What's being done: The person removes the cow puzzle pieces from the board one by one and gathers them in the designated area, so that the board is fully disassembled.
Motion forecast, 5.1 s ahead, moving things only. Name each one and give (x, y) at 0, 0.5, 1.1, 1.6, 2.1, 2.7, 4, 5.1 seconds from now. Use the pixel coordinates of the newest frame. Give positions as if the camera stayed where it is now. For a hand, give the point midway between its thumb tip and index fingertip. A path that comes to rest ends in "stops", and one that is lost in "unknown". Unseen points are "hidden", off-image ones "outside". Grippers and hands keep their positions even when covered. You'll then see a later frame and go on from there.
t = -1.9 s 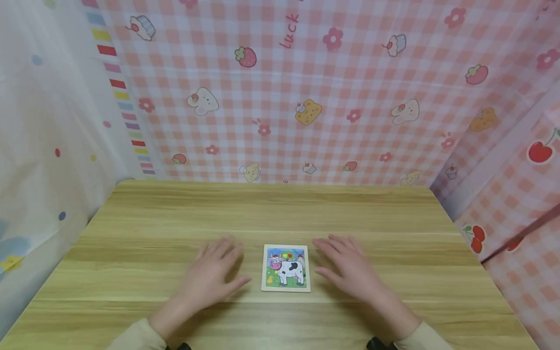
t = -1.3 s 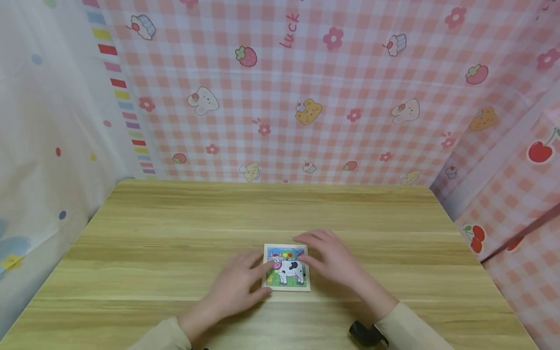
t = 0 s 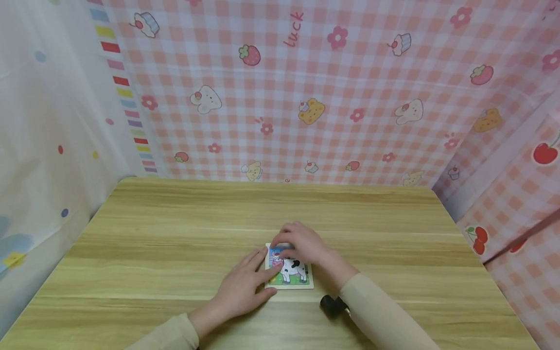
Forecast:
blue corner puzzle piece with cow horns: (275, 252) (275, 252) (275, 250) (275, 250) (278, 247) (318, 247) (371, 246) (370, 244)
left hand: (278, 272) (278, 273) (277, 273) (278, 272) (278, 271) (276, 266) (278, 257) (277, 257)
right hand: (273, 248) (272, 250) (272, 249) (273, 244) (275, 241) (315, 241) (362, 237) (365, 232)

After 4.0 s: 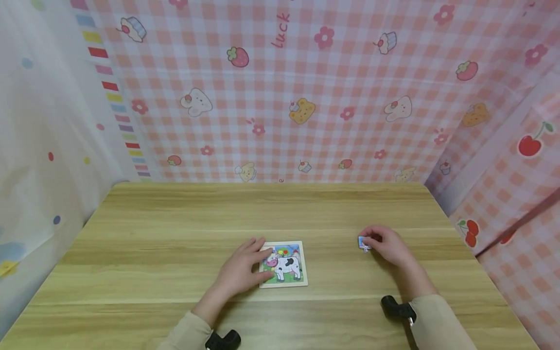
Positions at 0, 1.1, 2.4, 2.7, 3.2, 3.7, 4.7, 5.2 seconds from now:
right hand: (356, 235) (359, 229) (292, 242) (284, 245) (276, 250) (274, 250) (275, 246) (277, 246)

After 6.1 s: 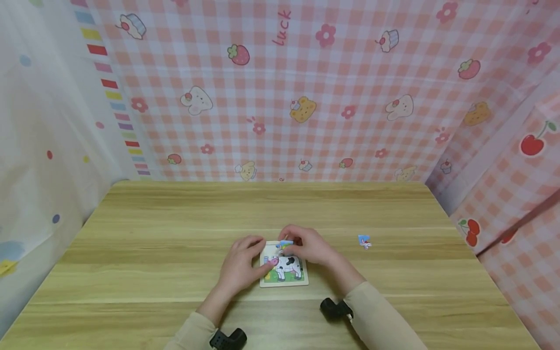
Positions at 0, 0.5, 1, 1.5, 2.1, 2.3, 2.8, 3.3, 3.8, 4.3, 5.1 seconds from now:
blue edge puzzle piece with yellow and red patches: (285, 245) (325, 243) (372, 240) (387, 243) stops
left hand: (269, 247) (270, 250) (281, 270) stops
right hand: (280, 242) (319, 239) (363, 237) (377, 237) (375, 236) (374, 235) (375, 233) (357, 228) (329, 237) (302, 246) (291, 251)

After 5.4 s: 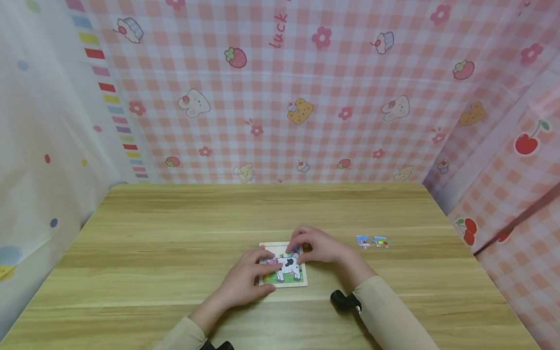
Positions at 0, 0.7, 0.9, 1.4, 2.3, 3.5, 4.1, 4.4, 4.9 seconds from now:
blue corner puzzle piece with barn: (295, 251) (295, 250) (295, 249) (295, 249) (297, 249) (366, 243) (396, 243) stops
right hand: (290, 253) (290, 253) (289, 252) (288, 247) (291, 244) (358, 236) (387, 233) stops

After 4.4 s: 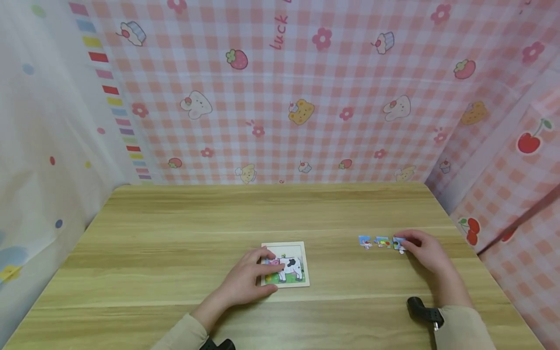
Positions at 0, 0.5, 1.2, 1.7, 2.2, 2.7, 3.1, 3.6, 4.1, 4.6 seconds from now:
left hand: (280, 272) (279, 272) (280, 272) (280, 270) (270, 254) stops
right hand: (390, 235) (390, 237) (394, 232) (362, 230) (312, 240) (281, 253) (273, 258) stops

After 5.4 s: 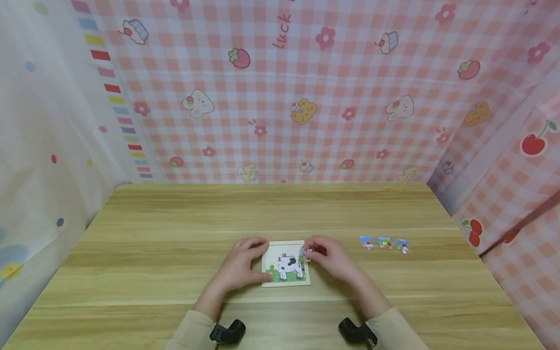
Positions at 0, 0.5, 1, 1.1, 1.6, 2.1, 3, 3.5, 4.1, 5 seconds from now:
puzzle piece with pink cow snout: (306, 255) (352, 259) (368, 257) stops
left hand: (270, 255) (270, 255) (270, 256) (270, 256) (270, 256) (270, 256) (283, 254) stops
right hand: (301, 250) (344, 251) (361, 249) (361, 248) (362, 248) (336, 250) (290, 255) (281, 258) stops

